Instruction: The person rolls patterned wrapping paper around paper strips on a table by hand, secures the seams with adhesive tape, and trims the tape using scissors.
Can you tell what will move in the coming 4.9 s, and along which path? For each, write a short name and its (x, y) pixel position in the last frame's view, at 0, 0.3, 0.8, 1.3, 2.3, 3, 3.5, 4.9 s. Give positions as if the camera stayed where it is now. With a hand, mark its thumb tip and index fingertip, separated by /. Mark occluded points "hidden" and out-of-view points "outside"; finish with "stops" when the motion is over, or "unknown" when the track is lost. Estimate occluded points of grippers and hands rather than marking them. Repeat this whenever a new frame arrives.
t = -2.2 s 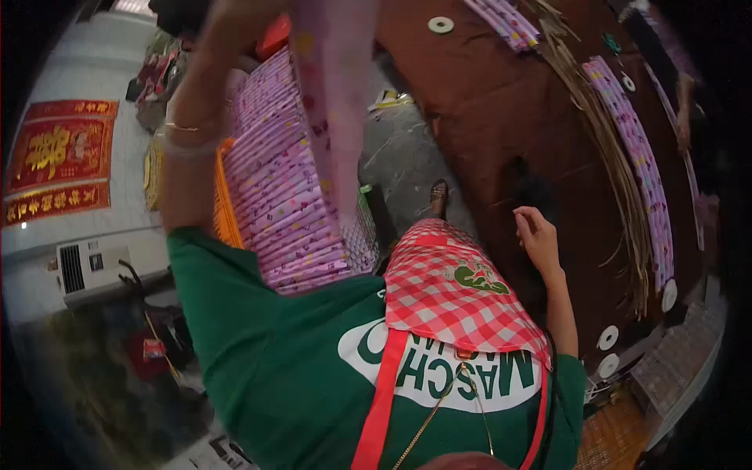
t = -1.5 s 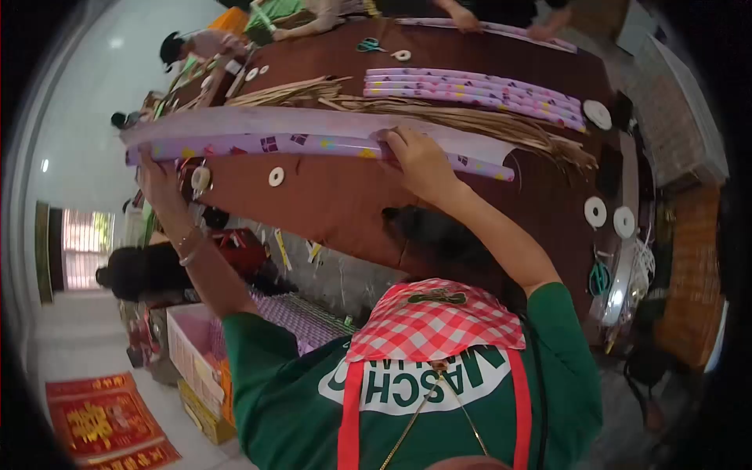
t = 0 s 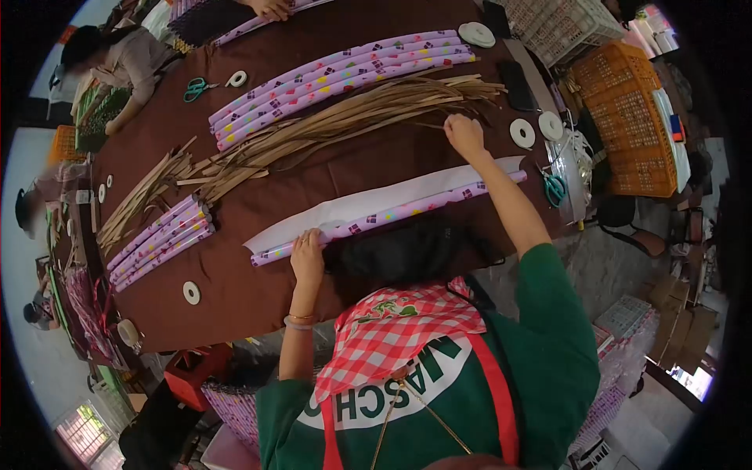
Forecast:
right hand: (447, 127)/(450, 126) (458, 110)/(459, 108) (435, 211)/(435, 195) (358, 212)/(360, 209) (448, 186)/(448, 174) (433, 209)/(432, 195) (432, 213)/(434, 200) (444, 211)/(442, 197)

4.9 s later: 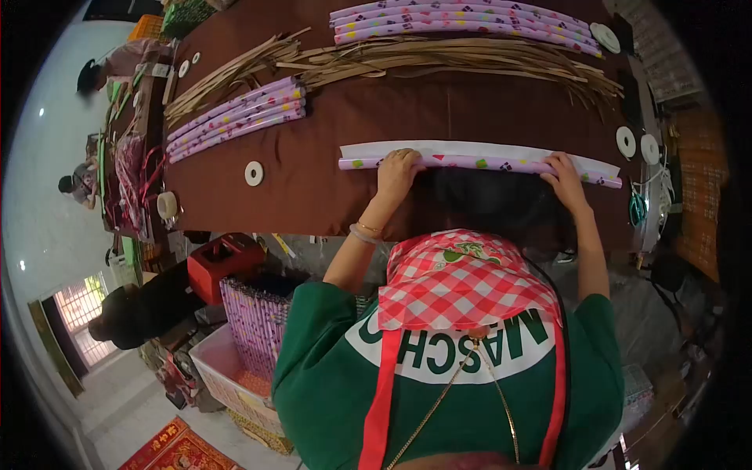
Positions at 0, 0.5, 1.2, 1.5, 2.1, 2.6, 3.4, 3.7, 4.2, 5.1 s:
purple patterned wrapping paper roll with loose white flap: (479, 161) (488, 161) (496, 163) (495, 163) (465, 160) stops
white adhesive tape roll: (625, 142) (625, 142) (625, 138) (625, 138) (524, 148) (523, 195) (512, 197) (471, 150) hidden hidden
left hand: (422, 167)/(417, 157) (420, 165)/(417, 154) (419, 169)/(417, 153) (422, 167)/(420, 151) (500, 137)/(514, 151) (472, 164)/(490, 177) (381, 180)/(378, 177) (351, 151)/(348, 153) (346, 150)/(343, 150) (344, 151)/(340, 154)
right hand: (544, 175)/(546, 162) (547, 174)/(551, 162) (610, 138)/(624, 141) (615, 136)/(626, 144) (547, 158)/(528, 154) (528, 194)/(522, 182) (511, 203)/(504, 193) (469, 139)/(468, 149) (441, 141)/(449, 144) (436, 144)/(451, 148)

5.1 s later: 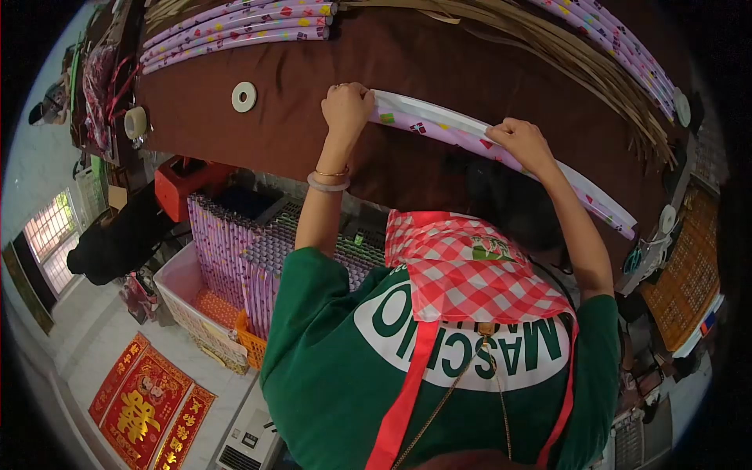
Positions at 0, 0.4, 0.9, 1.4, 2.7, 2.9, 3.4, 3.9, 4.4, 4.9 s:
right hand: (491, 132)/(500, 138) (492, 129)/(505, 138) (543, 151)/(554, 161) (545, 158)/(564, 162) (542, 153)/(563, 158) stops

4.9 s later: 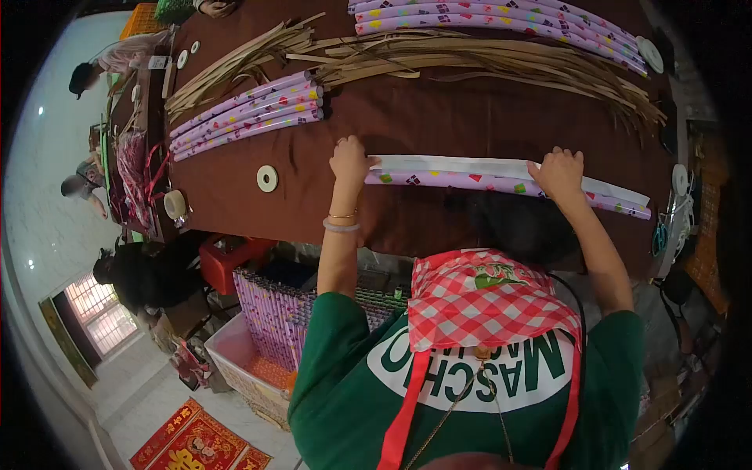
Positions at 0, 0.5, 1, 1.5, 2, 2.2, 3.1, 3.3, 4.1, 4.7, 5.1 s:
left hand: (375, 158)/(355, 158) (392, 158)/(399, 151) (404, 162)/(405, 150) (402, 159)/(408, 151) (399, 161)/(428, 163) (399, 163)/(431, 163) (419, 165)/(440, 158) (419, 164)/(441, 158) (453, 170)/(469, 166) (464, 169)/(481, 163) (472, 167)/(493, 163)

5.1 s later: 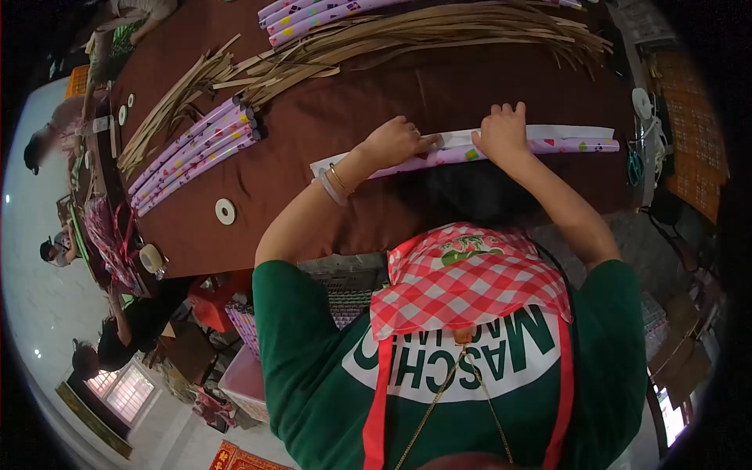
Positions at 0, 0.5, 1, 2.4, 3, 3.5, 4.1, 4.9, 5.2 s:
left hand: (416, 146)/(437, 136) (426, 148)/(438, 141) (437, 148)/(440, 141) (449, 148)/(459, 138) (447, 148)/(465, 137) (447, 146)/(465, 135) (446, 147)/(464, 134) (485, 133)/(502, 127) (500, 131)/(517, 126)
right hand: (478, 133)/(496, 129) (480, 131)/(491, 127) (480, 123)/(487, 120) (562, 143)/(573, 134) (575, 134)/(587, 128) (572, 132)/(584, 128) (570, 130)/(578, 126) stops

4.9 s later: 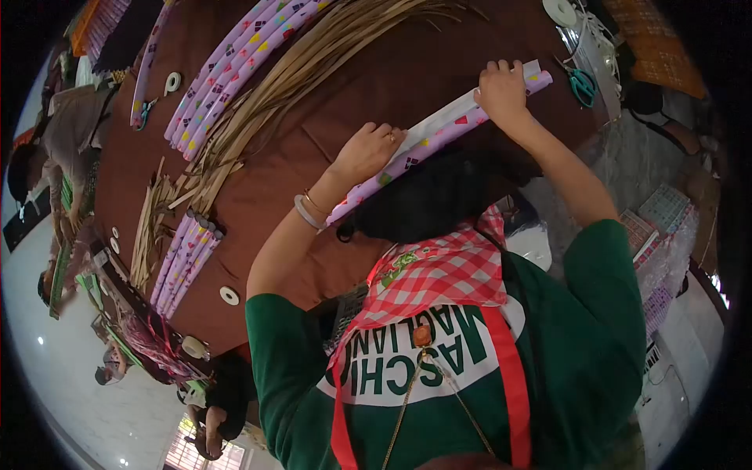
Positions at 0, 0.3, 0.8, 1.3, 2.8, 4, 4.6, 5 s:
purple patterned wrapping paper roll with loose white flap: (405, 157) (405, 157) (405, 157) (405, 157) (393, 140) (414, 151) stops
white adhesive tape roll: hidden hidden hidden hidden hidden (496, 84) (505, 81) (540, 69)
left hand: (388, 149)/(404, 132) (403, 138)/(420, 122) (420, 130)/(437, 114) (444, 113)/(447, 105) (394, 159)/(388, 155) (454, 98)/(456, 94) (463, 103)/(465, 87) (463, 107)/(476, 80)
right hand: (484, 89)/(490, 80) (486, 85)/(488, 81) (485, 84)/(488, 80) (483, 89)/(489, 80) (476, 87)/(482, 75) (495, 96)/(494, 78) (516, 86)/(508, 74) (538, 74)/(536, 68)

